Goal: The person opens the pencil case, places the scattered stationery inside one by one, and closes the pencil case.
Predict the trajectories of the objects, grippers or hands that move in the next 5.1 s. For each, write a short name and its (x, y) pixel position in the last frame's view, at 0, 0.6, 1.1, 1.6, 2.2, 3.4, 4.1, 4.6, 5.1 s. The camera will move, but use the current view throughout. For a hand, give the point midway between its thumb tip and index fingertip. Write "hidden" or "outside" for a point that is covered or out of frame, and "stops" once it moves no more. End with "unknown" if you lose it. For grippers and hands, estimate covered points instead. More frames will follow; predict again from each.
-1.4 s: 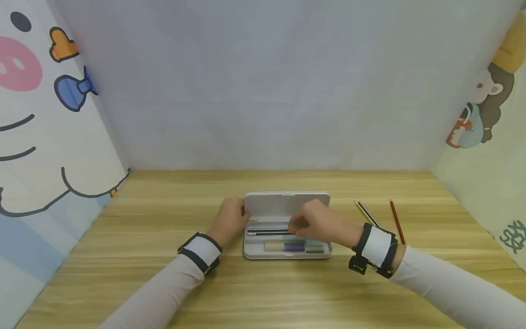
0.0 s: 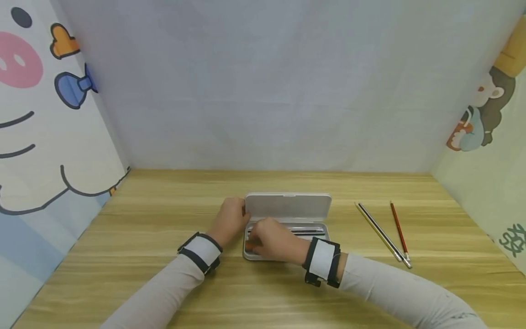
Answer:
red pencil: (399, 229) (399, 229) (399, 229) (399, 229) (399, 229) (399, 229) (400, 229) (399, 228) (380, 216)
right hand: (251, 243) (257, 245) (264, 241) (270, 239) (254, 243) (324, 228) (389, 226) (388, 224) (367, 209)

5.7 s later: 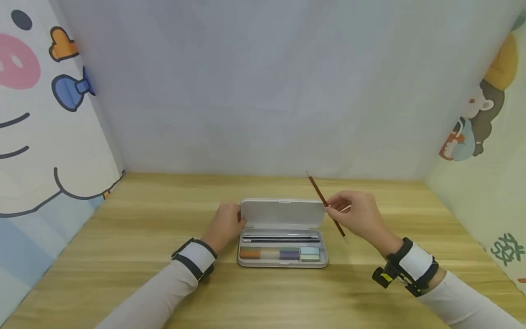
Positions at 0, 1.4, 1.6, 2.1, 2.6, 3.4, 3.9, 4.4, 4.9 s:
red pencil: (326, 205) (277, 239) (276, 240) (280, 244) stops
yellow pencil: (372, 239) (372, 239) (372, 239) (372, 239) (372, 239) (372, 239) (370, 239) (361, 225) (346, 215)
right hand: (320, 206) (281, 236) (281, 236) (293, 233) (332, 225) (358, 232) (358, 230) (350, 221) (338, 211)

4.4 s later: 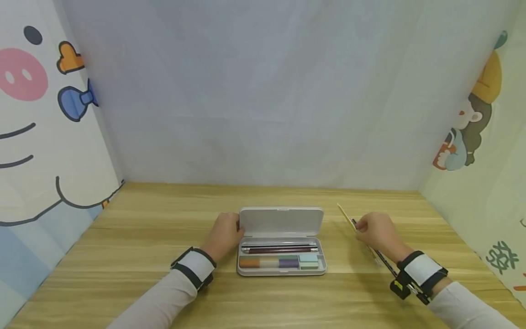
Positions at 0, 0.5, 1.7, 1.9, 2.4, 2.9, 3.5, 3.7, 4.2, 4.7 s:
yellow pencil: (358, 232) (344, 223) (293, 230) (293, 235) (281, 246) (279, 252) stops
dark blue pencil: (379, 253) (379, 253) (379, 253) (379, 253) (379, 253) (379, 253) (379, 253) (372, 246) (374, 243) (366, 228)
right hand: (348, 228) (336, 218) (288, 227) (286, 232) (286, 238) (300, 234) (346, 228) (357, 234) (365, 239) (355, 223)

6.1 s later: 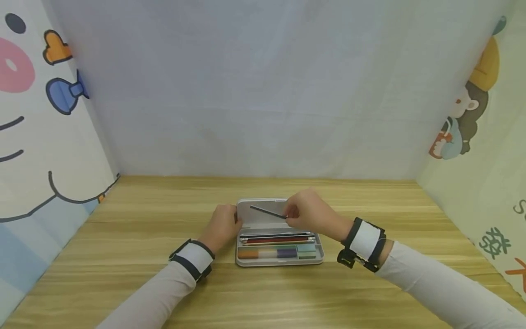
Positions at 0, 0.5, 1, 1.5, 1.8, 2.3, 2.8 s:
white pencil case: (279, 232) (279, 232) (279, 232) (279, 232) (279, 232) (278, 232) (280, 244)
dark blue pencil: (284, 217) (278, 230) (276, 234) (275, 236) (277, 235) (277, 235) hidden
right hand: (281, 215) (275, 226) (274, 230) (277, 236) (276, 228) (302, 199) (298, 241)

